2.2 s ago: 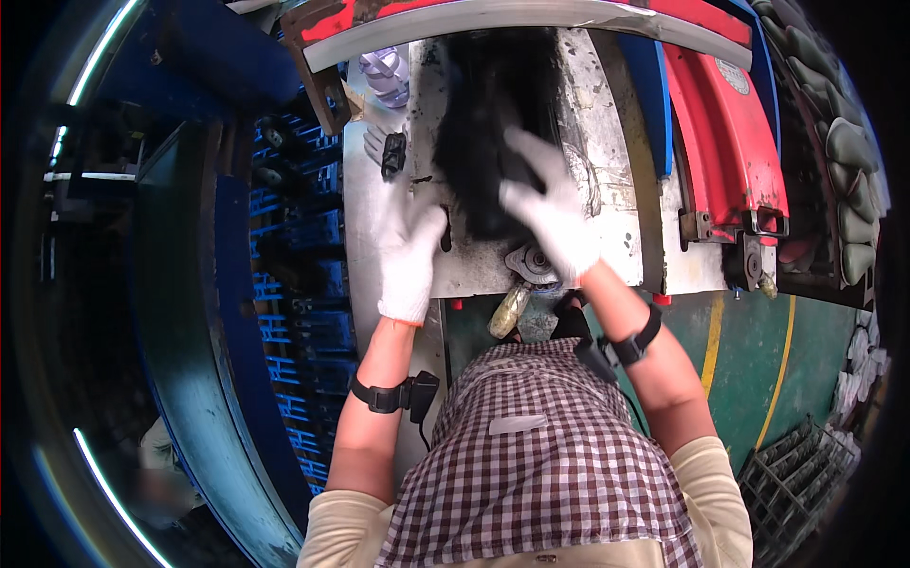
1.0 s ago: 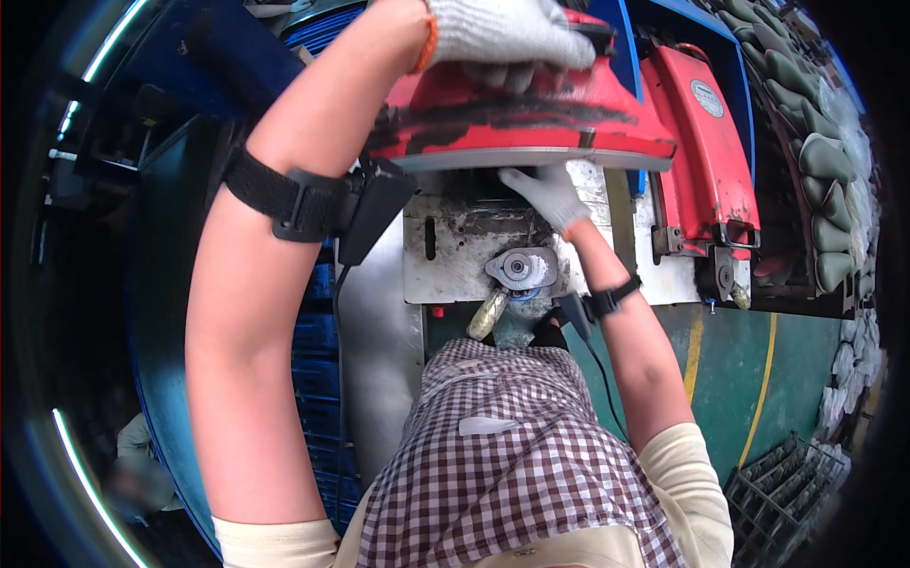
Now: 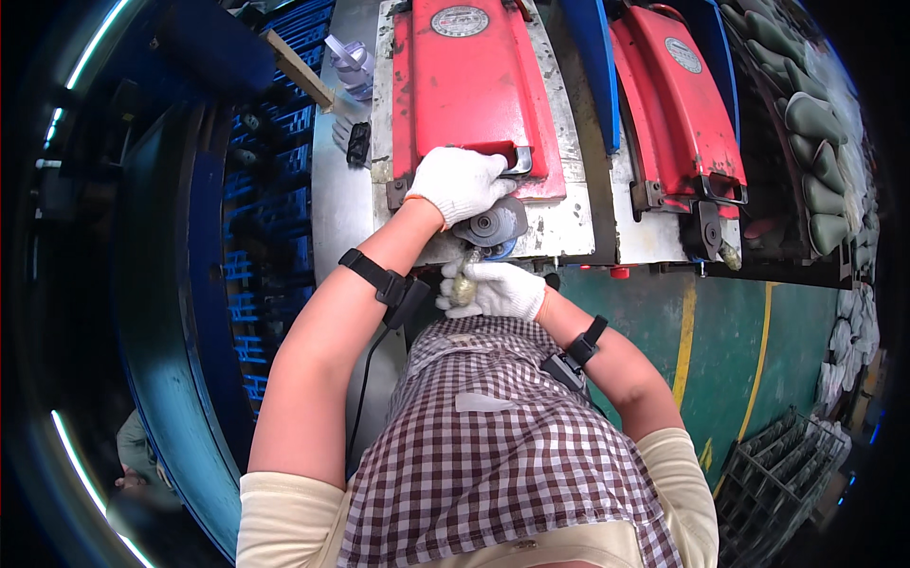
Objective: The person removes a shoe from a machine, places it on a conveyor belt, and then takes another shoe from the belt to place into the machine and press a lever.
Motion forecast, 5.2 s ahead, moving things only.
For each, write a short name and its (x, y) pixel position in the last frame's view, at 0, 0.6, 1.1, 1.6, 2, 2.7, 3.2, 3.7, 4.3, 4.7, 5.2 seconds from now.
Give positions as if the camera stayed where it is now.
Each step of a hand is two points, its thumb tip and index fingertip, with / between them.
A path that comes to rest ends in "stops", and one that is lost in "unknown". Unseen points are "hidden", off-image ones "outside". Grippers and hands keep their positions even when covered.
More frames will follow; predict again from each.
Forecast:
red press lid with silver-edged handle: (469, 97) (468, 56) stops
red press lid with black handle: (682, 111) (682, 111) (680, 104) (701, 97) (770, 96) (742, 53) stops
metal cam lever with taped handle: (472, 258) (531, 227) stops
dark cam lever with taped handle: (717, 241) (717, 241) (694, 238) (703, 251) (712, 246) stops
black laced shoe on green last: hidden hidden hidden hidden (710, 125) (722, 168) (646, 174) (620, 160) (630, 167) (619, 165) (536, 163)
left hand: (509, 186)/(487, 178) (515, 151)/(511, 139) (694, 215)/(714, 188) (728, 193)/(754, 169) (798, 92)/(808, 51) (570, 60)/(555, 75) (488, 97)/(504, 85) (443, 98)/(447, 82) (509, 137)/(515, 121) (514, 195)/(498, 124) (474, 208)/(483, 160)
right hand: (472, 263)/(444, 270) (686, 212)/(685, 204) (712, 242)/(712, 244) (701, 237)/(704, 228) (652, 142)/(671, 116) (706, 214)/(673, 193) (647, 211)/(594, 209) (628, 193)/(577, 188) (630, 195)/(586, 172) (615, 214)/(586, 172) (557, 197)/(537, 161)

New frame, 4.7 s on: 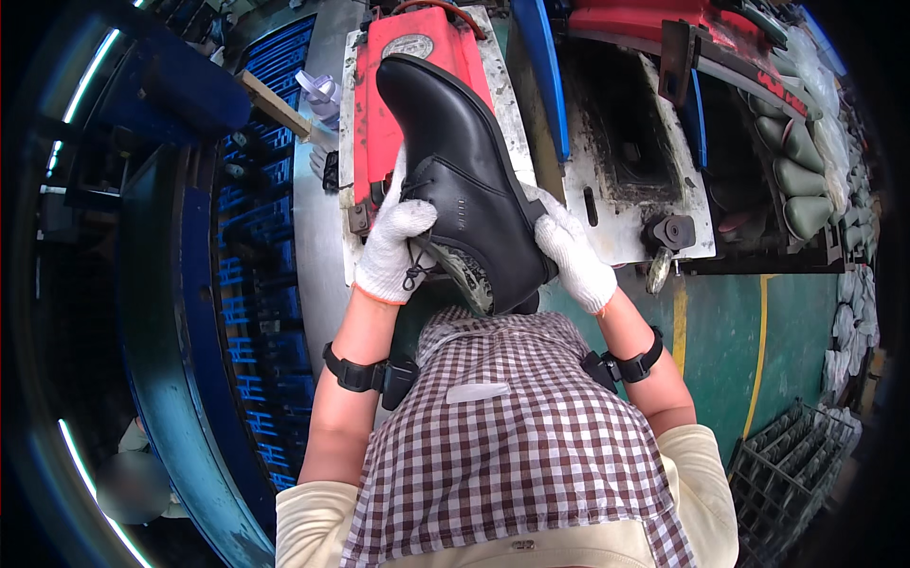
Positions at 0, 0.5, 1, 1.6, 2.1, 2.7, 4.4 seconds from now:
black laced shoe on green last: (462, 185) (409, 192) (311, 287) (267, 291) (262, 276) (260, 280) (267, 262)
left hand: (425, 216)/(425, 150) (389, 230)/(409, 184) (309, 303)/(312, 296) (256, 286)/(256, 286) (285, 290)/(261, 296) (250, 290)/(238, 295) (512, 188)/(503, 176)
right hand: (531, 223)/(509, 186) (470, 213)/(463, 180) (512, 237)/(512, 215) (529, 238)/(528, 226) (532, 240)/(529, 228) (527, 236)/(526, 226) (507, 248)/(515, 234)

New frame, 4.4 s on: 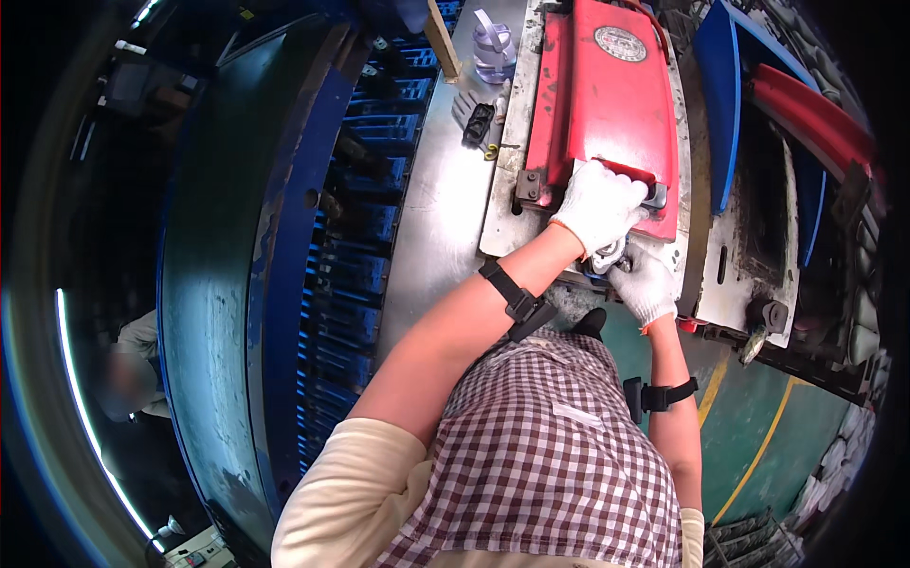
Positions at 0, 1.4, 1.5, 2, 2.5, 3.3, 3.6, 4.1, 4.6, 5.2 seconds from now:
black laced shoe on dark last: hidden hidden hidden hidden hidden (320, 355) (325, 352) (356, 351) (508, 219) (689, 237)
left hand: (638, 215)/(633, 199) (650, 209)/(628, 196) (646, 207)/(630, 194) (633, 203)/(637, 188) (600, 209)/(618, 188) (323, 352)/(323, 365) (297, 354)/(310, 348) (343, 352)/(352, 346) (479, 292)/(490, 244) (671, 204)/(660, 183)
right hand: (609, 270)/(617, 258) (612, 258)/(621, 253) (611, 259)/(621, 255) (614, 263)/(624, 258) (626, 264)/(634, 249) (657, 270)/(666, 256) (661, 270)/(674, 254) (645, 271)/(659, 263) (617, 289)/(627, 237) (720, 282)/(684, 258)

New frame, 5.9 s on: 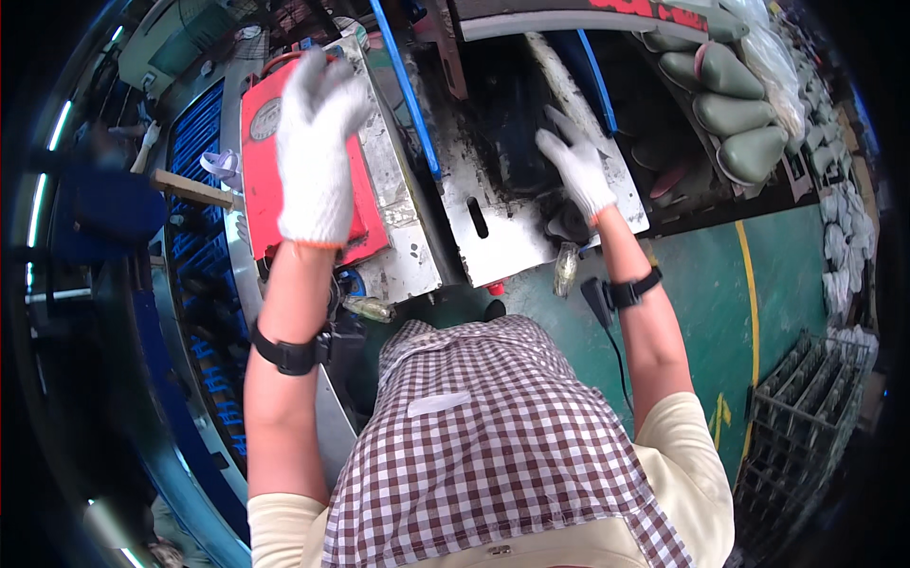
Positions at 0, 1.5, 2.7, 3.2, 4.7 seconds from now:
red press lid with black handle: (590, 14) (592, 1) (544, 69) (508, 90) (537, 76)
dark cam lever with taped handle: (569, 247) (569, 247) (569, 247) (585, 245) (614, 212)
black laced shoe on dark last: (523, 135) (516, 96) hidden hidden hidden
left hand: (352, 83)/(319, 55) outside (549, 127)/(584, 87) (512, 187)/(547, 172) (381, 231)/(363, 231)
right hand: (537, 137)/(548, 111) (514, 138)/(519, 101) (595, 253)/(589, 260) (595, 262)/(574, 268) (376, 295)/(386, 277)

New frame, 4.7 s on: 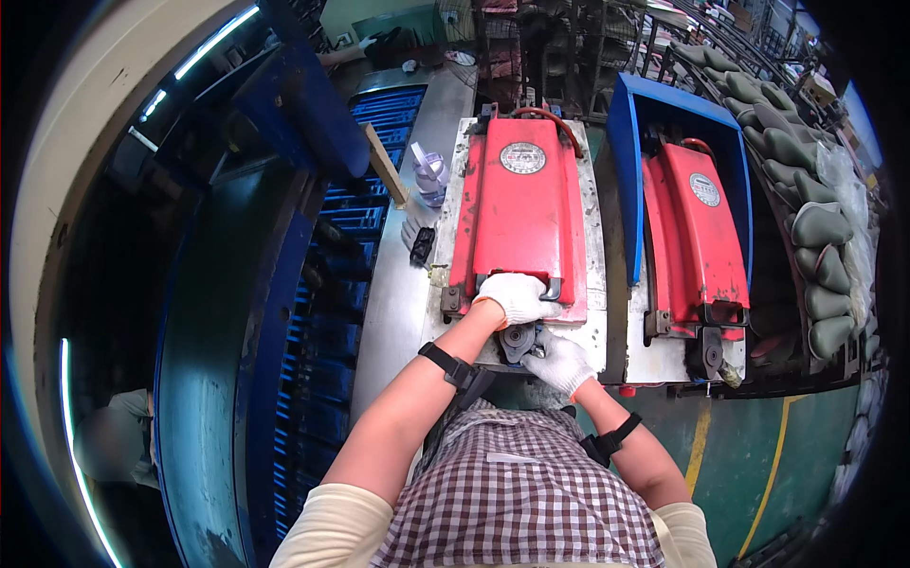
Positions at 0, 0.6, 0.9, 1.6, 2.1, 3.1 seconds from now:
left hand: (558, 312)/(534, 303) (562, 309)/(538, 302) (566, 313)/(538, 302) (562, 309)/(533, 301) (560, 281)/(542, 300) (563, 301)/(540, 292)

